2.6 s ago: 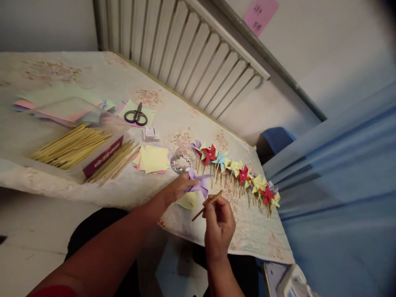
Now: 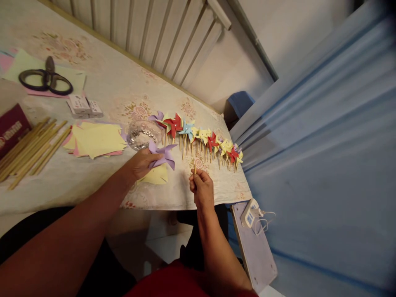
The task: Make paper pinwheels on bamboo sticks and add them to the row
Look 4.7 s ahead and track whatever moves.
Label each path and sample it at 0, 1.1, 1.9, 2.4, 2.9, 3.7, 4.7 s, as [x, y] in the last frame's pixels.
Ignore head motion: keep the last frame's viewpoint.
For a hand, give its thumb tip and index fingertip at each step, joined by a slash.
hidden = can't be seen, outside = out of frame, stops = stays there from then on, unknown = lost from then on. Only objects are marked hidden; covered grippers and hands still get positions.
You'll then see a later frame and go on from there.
bamboo stick: [194, 177] [197, 184] [196, 189] [195, 190] stops

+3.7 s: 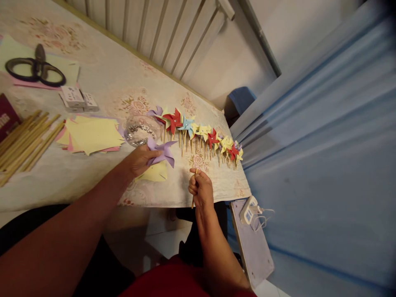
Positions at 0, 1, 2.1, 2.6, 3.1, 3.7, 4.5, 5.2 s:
purple paper pinwheel: [163, 152] [163, 153] [141, 173] [136, 182] [134, 181] [135, 183] stops
left hand: [164, 154]/[162, 151] [164, 154]/[162, 151] [145, 176]/[145, 169] [139, 186]/[136, 182] [137, 185]/[134, 180] [139, 187]/[135, 181] stops
right hand: [194, 173]/[192, 171] [194, 173]/[191, 173] [186, 177]/[184, 178] unknown

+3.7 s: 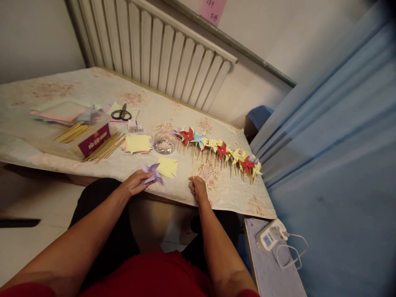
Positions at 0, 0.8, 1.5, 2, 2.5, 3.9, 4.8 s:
purple paper pinwheel: [153, 173] [153, 173] [153, 173] [157, 176] [162, 184] [159, 191] [160, 190]
bamboo stick: hidden hidden hidden [188, 193] [176, 197] [168, 198] [167, 197]
left hand: [155, 176]/[153, 172] [155, 176]/[153, 173] [155, 176]/[153, 172] [158, 178]/[158, 176] [165, 185]/[162, 186] [165, 191]/[159, 187] [164, 191]/[158, 187]
right hand: [192, 179]/[191, 179] [192, 180]/[191, 178] [192, 180]/[191, 178] [185, 183]/[183, 175] [174, 188]/[176, 186] [163, 195]/[167, 194] [164, 194]/[168, 193]

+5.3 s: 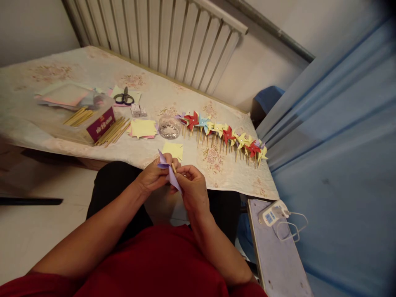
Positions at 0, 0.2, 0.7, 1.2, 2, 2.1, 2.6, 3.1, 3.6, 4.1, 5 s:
purple paper pinwheel: [169, 169] [169, 169] [169, 168] [170, 167] [169, 167] [169, 167] [168, 170] [168, 169] [170, 168] [169, 165] [180, 156]
bamboo stick: [176, 175] [176, 175] [176, 174] hidden hidden hidden [174, 178] [175, 178] [176, 178] [180, 176] [184, 174]
left hand: [172, 170]/[166, 168] [172, 169]/[167, 167] [173, 169]/[167, 167] [176, 168]/[170, 165] [174, 169]/[169, 166] [175, 169]/[171, 166] [174, 169]/[170, 167] [176, 170]/[171, 168] [177, 169]/[172, 168] [174, 166]/[170, 164] [174, 155]/[173, 162]
right hand: [173, 172]/[176, 172] [173, 172]/[176, 172] [173, 172]/[177, 172] [173, 172]/[177, 172] [172, 172]/[176, 173] [173, 172]/[176, 173] [171, 174]/[175, 176] [172, 174]/[175, 177] [173, 173]/[177, 176] [175, 174]/[178, 174] [185, 179]/[185, 180]

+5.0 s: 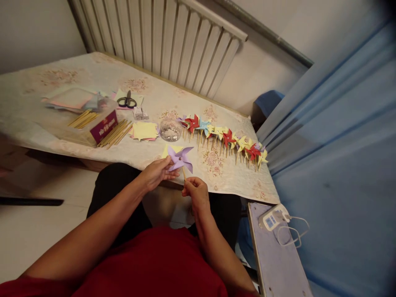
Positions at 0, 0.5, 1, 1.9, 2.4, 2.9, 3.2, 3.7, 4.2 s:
purple paper pinwheel: [180, 158] [181, 160] [184, 160] [185, 160] [198, 161] [202, 156] [200, 158] stops
bamboo stick: [184, 177] [185, 177] [188, 177] [189, 177] [201, 175] [205, 169] stops
left hand: [174, 157]/[173, 164] [177, 167]/[171, 171] [175, 170]/[173, 172] [178, 169]/[176, 173] [150, 151]/[150, 153] [149, 149]/[147, 151] stops
right hand: [185, 181]/[185, 182] [185, 181]/[185, 183] [188, 182]/[188, 183] [189, 181]/[190, 183] [200, 177]/[201, 179] [205, 171]/[206, 173] [205, 172]/[205, 173] [207, 175]/[206, 175] [208, 177]/[207, 177]

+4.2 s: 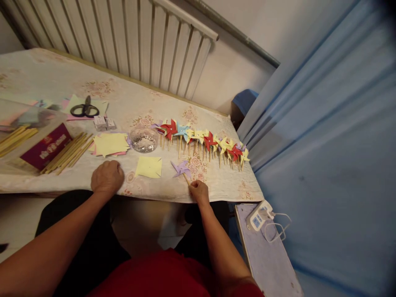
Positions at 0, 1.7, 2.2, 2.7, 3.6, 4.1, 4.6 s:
purple paper pinwheel: [181, 169] [208, 165] [208, 168] [204, 172] [203, 172] [207, 170] [200, 160]
bamboo stick: [187, 181] [213, 177] [214, 179] [212, 182] [211, 183] [213, 181] [204, 173]
right hand: [192, 187]/[191, 187] [217, 183]/[215, 184] [219, 185]/[217, 185] [217, 186]/[215, 186] [217, 188]/[215, 189] [217, 186]/[216, 189] [206, 179]/[205, 181]

